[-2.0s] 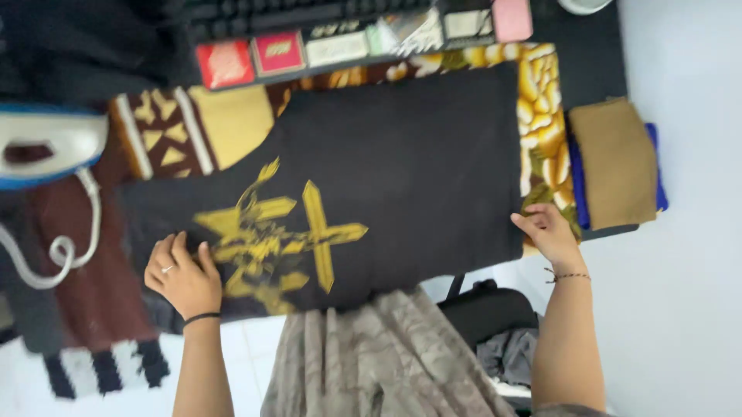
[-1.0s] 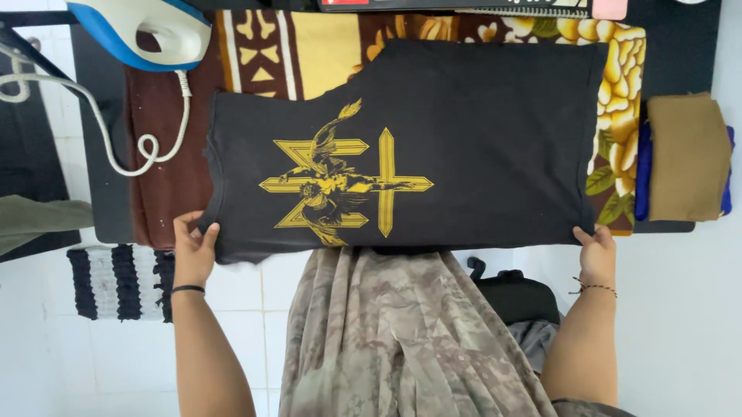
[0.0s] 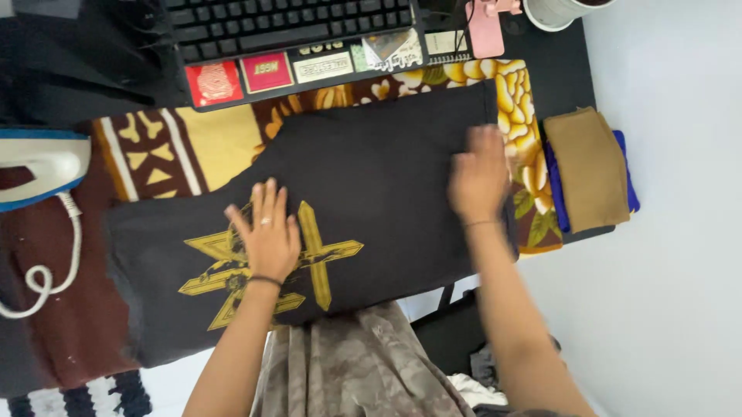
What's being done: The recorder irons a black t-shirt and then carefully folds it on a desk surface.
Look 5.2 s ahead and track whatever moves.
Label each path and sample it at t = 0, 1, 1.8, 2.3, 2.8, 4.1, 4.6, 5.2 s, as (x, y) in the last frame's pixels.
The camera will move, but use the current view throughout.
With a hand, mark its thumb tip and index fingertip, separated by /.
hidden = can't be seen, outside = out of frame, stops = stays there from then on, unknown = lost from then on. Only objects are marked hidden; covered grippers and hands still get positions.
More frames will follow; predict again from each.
blue and white corded iron: (32, 166) (32, 166) (32, 166) (32, 166) (9, 119) (411, 162) (480, 138) (433, 216)
left hand: (295, 217)/(285, 188) (311, 127)/(293, 110) (309, 126)/(303, 107) (224, 284)/(220, 269) (129, 382)/(107, 369) (212, 242)/(244, 263) (281, 271)/(312, 288) (224, 304)/(251, 313)
right hand: (454, 164)/(466, 137) (481, 84)/(486, 85) (471, 124)/(481, 96) (223, 226)/(211, 204) outside (414, 142)/(432, 148) (492, 108)/(508, 117) (431, 204)/(436, 205)

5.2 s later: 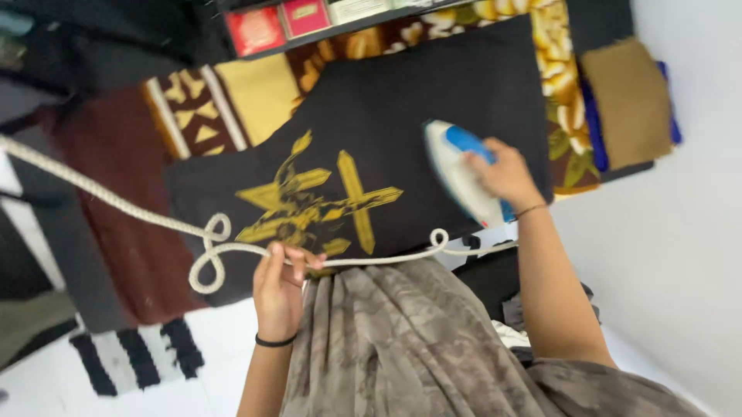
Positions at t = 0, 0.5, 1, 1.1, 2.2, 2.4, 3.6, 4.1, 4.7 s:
black t-shirt with yellow print: (377, 174) (377, 174) (377, 174) (377, 174) (377, 174) (377, 174) (377, 174) (359, 182) (364, 213)
blue and white corded iron: (466, 171) (323, 225) (559, 157) (562, 157) (88, 107) (90, 102) (98, 138) stops
left hand: (270, 247)/(294, 256) (145, 291)/(169, 287) (318, 240)/(340, 247) (321, 237)/(342, 245) outside outside (244, 135)/(239, 130) (319, 100)/(307, 93) (336, 209)/(340, 200)
right hand: (465, 157)/(470, 159) (299, 251)/(311, 219) (573, 133)/(589, 144) (577, 132)/(584, 148) (54, 170)/(67, 152) (57, 166)/(66, 142) (372, 84)/(371, 82) (516, 52)/(511, 21) (542, 170)/(538, 156)

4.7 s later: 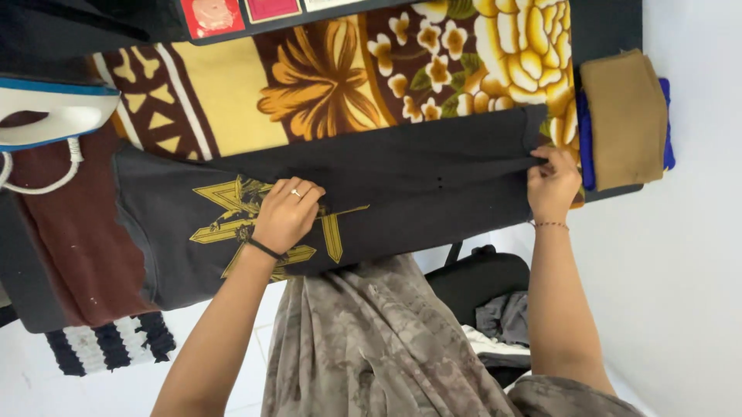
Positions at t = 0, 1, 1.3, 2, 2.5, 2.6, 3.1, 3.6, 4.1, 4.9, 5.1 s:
left hand: (316, 203)/(320, 194) (112, 189)/(98, 182) (117, 218)/(122, 204) (291, 222)/(279, 222) (325, 214)/(310, 213) (339, 213)/(310, 205) (336, 213)/(295, 197) (373, 206)/(347, 160) (375, 211)/(353, 163) (380, 214)/(349, 156) (383, 192)/(374, 154)
right hand: (537, 169)/(534, 154) (335, 223)/(324, 212) (352, 224)/(345, 218) (539, 151)/(540, 158) (537, 162)/(545, 156) (529, 166)/(542, 157) (510, 157)/(521, 151) (481, 136)/(485, 105) (520, 90)/(525, 101) (476, 139)/(490, 106) (398, 188)/(396, 155)

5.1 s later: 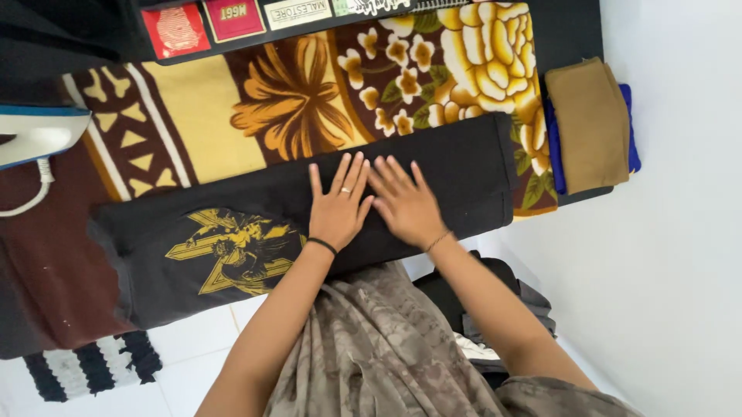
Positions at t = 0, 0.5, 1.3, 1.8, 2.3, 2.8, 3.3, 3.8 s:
blue and white corded iron: (35, 133) (35, 133) (35, 133) outside (132, 125) (340, 166) (253, 170) (200, 180)
left hand: (371, 199)/(360, 160) (387, 202)/(389, 165) (238, 220)/(182, 199) (119, 321)/(77, 312) (89, 239)/(84, 199) (52, 302)/(67, 308) outside outside
right hand: (385, 194)/(383, 161) (428, 170)/(422, 143) (471, 124)/(484, 99) outside (80, 166)/(89, 154) (294, 171)/(324, 155) (196, 194)/(223, 168) (137, 206)/(165, 178)

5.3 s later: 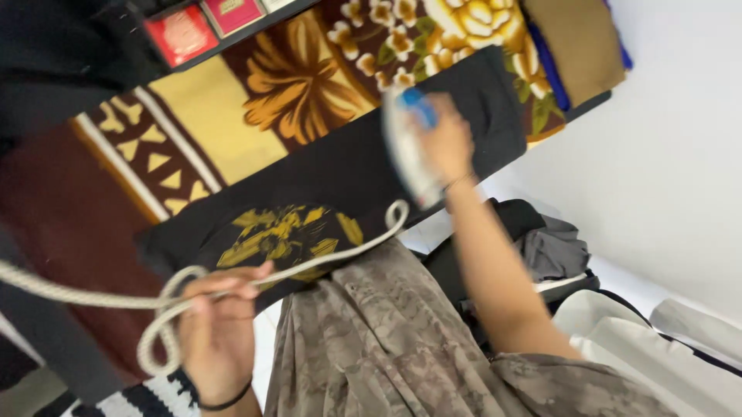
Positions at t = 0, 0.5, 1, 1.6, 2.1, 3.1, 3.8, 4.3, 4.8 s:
blue and white corded iron: (415, 145) (493, 100) (480, 138) (392, 184) (462, 130) (214, 218) (184, 239) outside outside
left hand: (201, 298)/(236, 288) (207, 292)/(243, 289) (249, 292)/(278, 283) (182, 293)/(219, 291) (174, 346)/(216, 331) outside outside outside outside
right hand: (410, 118)/(426, 102) (496, 66)/(518, 57) (471, 123)/(483, 99) (371, 187)/(378, 156) (453, 107)/(463, 87) (184, 252)/(169, 228) (167, 273)/(148, 230) (26, 258)/(8, 219) outside

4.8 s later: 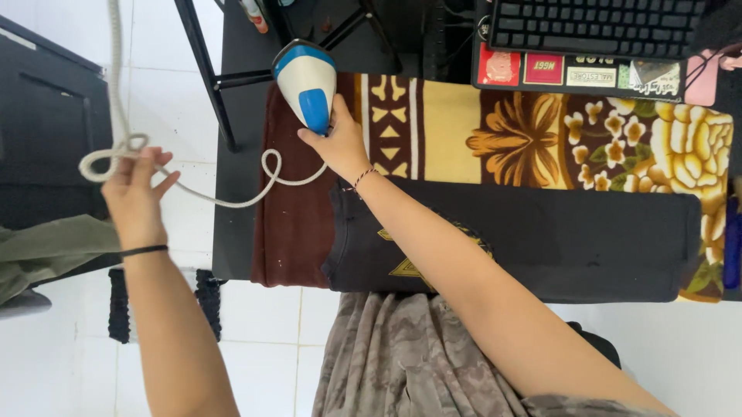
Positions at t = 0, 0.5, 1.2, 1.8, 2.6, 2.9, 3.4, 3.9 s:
black t-shirt with yellow print: (510, 241) (510, 241) (503, 223) (519, 207) (476, 213) (472, 212) (483, 202) (490, 201)
blue and white corded iron: (306, 87) (303, 82) (317, 100) stops
left hand: (147, 152)/(154, 150) (220, 141)/(208, 133) (362, 177)/(354, 166) (362, 153)/(352, 143) (422, 201)/(423, 182) (448, 254)/(435, 221) (465, 282)/(484, 267) (480, 283)/(486, 278)
right hand: (298, 130)/(318, 106) (309, 143)/(326, 109) (642, 193)/(643, 173) (692, 171)/(703, 162) (671, 225)/(674, 232) (641, 279)/(643, 273) (639, 289)/(648, 292) (668, 295)/(676, 299)

